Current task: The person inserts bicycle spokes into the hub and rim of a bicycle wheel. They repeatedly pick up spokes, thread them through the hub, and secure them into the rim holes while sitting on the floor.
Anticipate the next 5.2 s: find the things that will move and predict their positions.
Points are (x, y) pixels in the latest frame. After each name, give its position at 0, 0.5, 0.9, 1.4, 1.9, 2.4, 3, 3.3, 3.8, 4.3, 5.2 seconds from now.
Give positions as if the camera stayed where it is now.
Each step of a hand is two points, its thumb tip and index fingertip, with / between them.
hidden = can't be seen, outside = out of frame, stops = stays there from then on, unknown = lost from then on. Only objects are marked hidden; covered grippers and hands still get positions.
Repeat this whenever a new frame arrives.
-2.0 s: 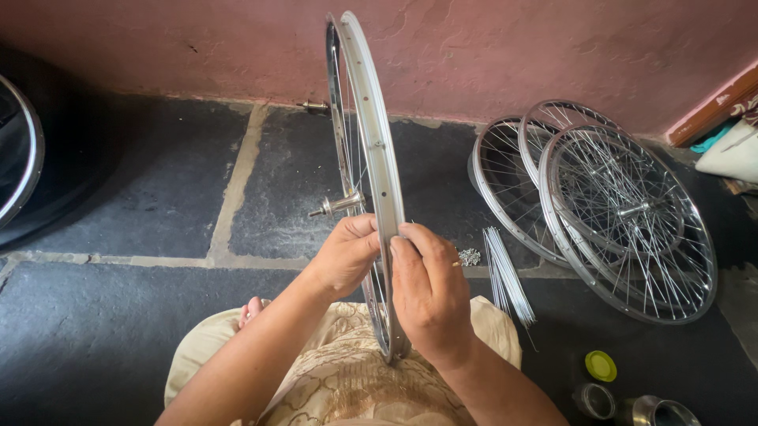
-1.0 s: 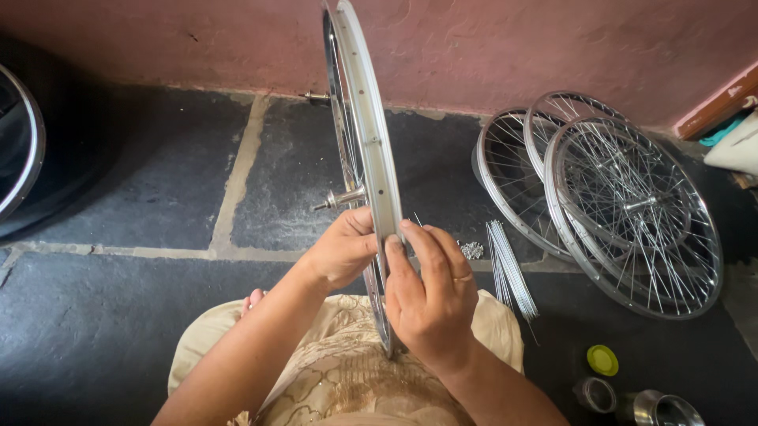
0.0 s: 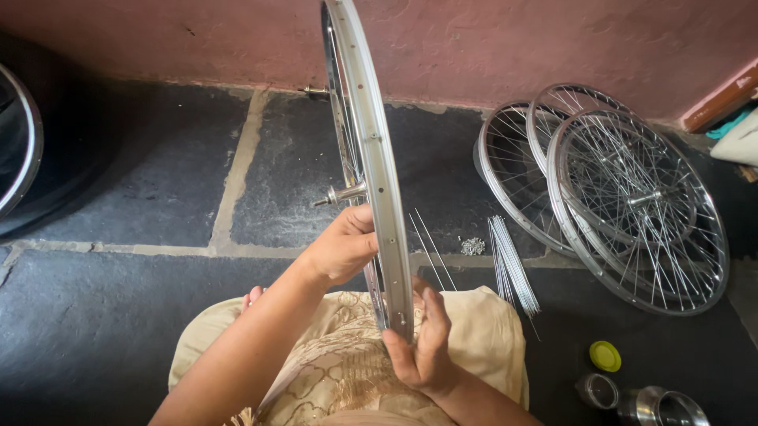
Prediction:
partly laced silver bicycle wheel: (368, 180) (368, 179) (371, 182) (375, 178) (371, 179) (331, 173) (332, 168) (336, 163) (344, 163) (361, 168) (349, 180)
left hand: (385, 235)/(398, 231) (388, 236)/(399, 234) (391, 247)/(400, 242) (392, 229)/(407, 238) (389, 229)/(400, 235) (335, 258)/(323, 195) (230, 231)/(242, 180) (244, 225)/(261, 172) (266, 253)/(280, 195) (283, 271)/(303, 224) (307, 249)/(289, 181)
right hand: (392, 330)/(429, 290) (385, 328)/(418, 289) (388, 336)/(421, 310) (385, 327)/(417, 297) (384, 326)/(411, 295) (338, 339)/(338, 305) (358, 249)/(350, 226) (346, 260)/(334, 249) (341, 176)/(328, 155) (351, 171)/(365, 181) (340, 203)/(337, 196)

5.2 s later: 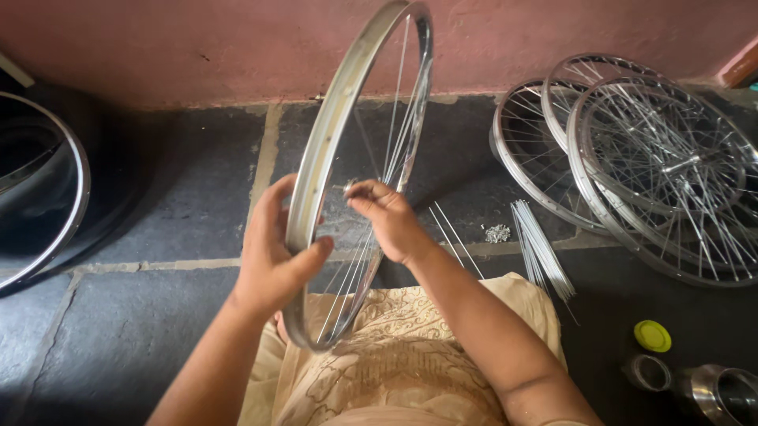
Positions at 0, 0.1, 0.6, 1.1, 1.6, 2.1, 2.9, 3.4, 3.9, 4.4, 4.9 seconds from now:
partly laced silver bicycle wheel: (358, 178) (356, 181) (351, 190) (353, 173) (330, 165) (343, 164) (392, 173) (390, 172) (384, 176) stops
left hand: (321, 248)/(298, 184) (322, 245)/(316, 183) (300, 317)/(313, 256) (281, 291)/(290, 215) (256, 270)/(271, 194) (318, 238)/(324, 190) (415, 218)/(435, 208) (427, 208)/(435, 220) (419, 229)/(425, 242) (422, 234)/(426, 247) (425, 242)/(429, 249)
right hand: (353, 202)/(349, 195) (350, 208)/(345, 201) (343, 242)/(337, 233) (477, 229)/(477, 219) (475, 231)/(475, 231) (453, 224)/(453, 223) (419, 336)/(420, 325) (418, 338)/(419, 327) (413, 352)/(412, 345) (418, 341)/(421, 337) (410, 352)/(411, 345)

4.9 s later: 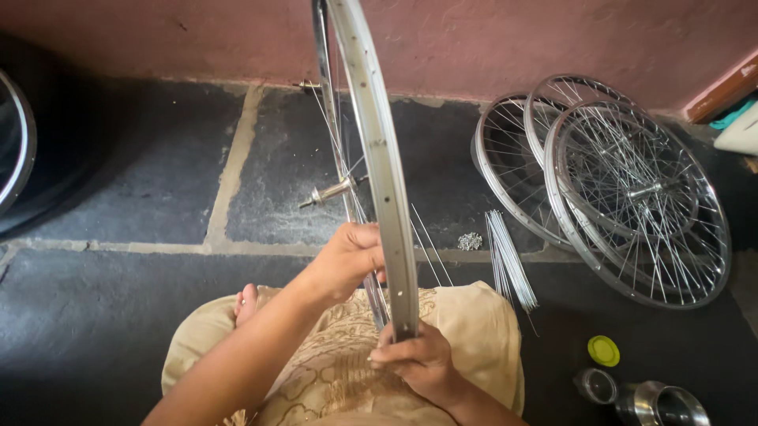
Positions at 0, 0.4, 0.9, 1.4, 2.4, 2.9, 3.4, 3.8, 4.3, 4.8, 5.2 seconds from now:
partly laced silver bicycle wheel: (365, 175) (355, 177) (361, 174) (349, 168) (304, 196) (274, 203) (295, 218) (300, 218) (317, 221) (326, 228) (324, 227)
left hand: (399, 245)/(402, 253) (388, 235)/(393, 251) (395, 244)/(401, 252) (358, 210)/(369, 204) (220, 333)/(225, 287) (57, 424)/(62, 395) outside outside/(91, 417) (91, 422)/(112, 402) (116, 405)/(141, 388) (126, 400)/(152, 386)
right hand: (373, 357)/(375, 350) (376, 349)/(380, 343) (382, 348)/(378, 343) (358, 330)/(355, 322) (421, 277)/(421, 270) (376, 238)/(376, 231) (380, 243)/(387, 236) (401, 220)/(404, 214) (420, 203)/(426, 195) (450, 185)/(454, 170) (452, 169)/(456, 155)

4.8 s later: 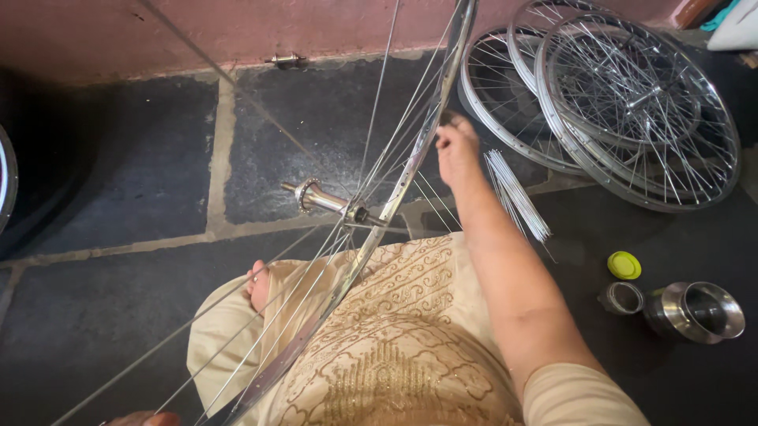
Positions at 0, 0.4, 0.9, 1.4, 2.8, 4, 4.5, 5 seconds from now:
partly laced silver bicycle wheel: (314, 195) (311, 195) (310, 196) (304, 188) (252, 162) (281, 156) (292, 149) (313, 156)
left hand: (126, 415)/(149, 394) (135, 408)/(162, 390) (123, 403)/(153, 390) (141, 381)/(168, 382) (149, 377)/(163, 310) (191, 231)/(204, 176) (235, 197)/(252, 143) (326, 130)/(320, 108)
right hand: (438, 130)/(440, 113) (438, 112)/(439, 97) (432, 113)/(436, 99) (426, 113)/(428, 99) (412, 191)/(412, 186) (403, 187)/(405, 187) (401, 189)/(401, 186) (404, 195)/(404, 197)

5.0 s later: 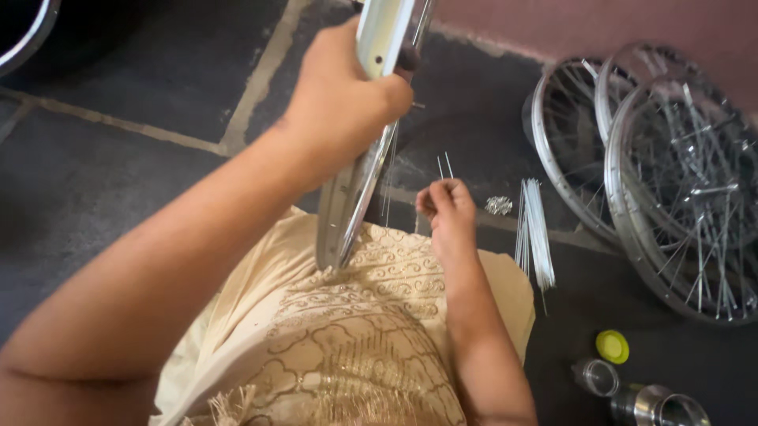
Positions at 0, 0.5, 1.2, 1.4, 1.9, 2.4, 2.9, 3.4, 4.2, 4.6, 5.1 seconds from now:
partly laced silver bicycle wheel: (373, 106) (381, 80) (404, 86) (404, 84) (368, 82) (378, 93) (370, 93) (363, 92) (361, 83) stops
small metal spoke nipple: hidden hidden hidden hidden hidden hidden hidden (469, 207) (423, 119) (414, 130) (413, 126)
left hand: (399, 84)/(401, 57) (419, 123)/(416, 96) (417, 149)/(429, 149) (420, 141)/(423, 152) (396, 154)/(401, 163) (393, 166)/(397, 174) (402, 157)/(407, 167) (407, 144)/(416, 141) (417, 131)/(427, 124) (411, 134)/(422, 128) (406, 122)/(419, 121)
right hand: (435, 186)/(434, 188) (351, 261)/(355, 250) (357, 286)/(365, 276) (357, 286)/(365, 275) (353, 291)/(360, 280) (363, 294)/(367, 286) (363, 287)/(367, 276) (469, 214)/(477, 198) (427, 132)/(432, 114) (422, 133)/(426, 121) (417, 134)/(421, 118)

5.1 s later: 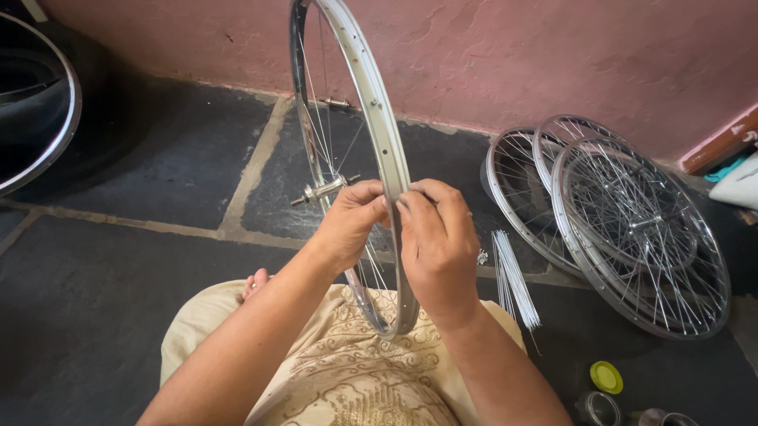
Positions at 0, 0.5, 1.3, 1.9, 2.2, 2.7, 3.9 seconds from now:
right hand: (402, 205)/(404, 194) (405, 208)/(402, 192) (407, 203)/(406, 191) (405, 231)/(389, 205) (409, 233)/(392, 200) (416, 234)/(396, 202) (416, 239)/(400, 206)

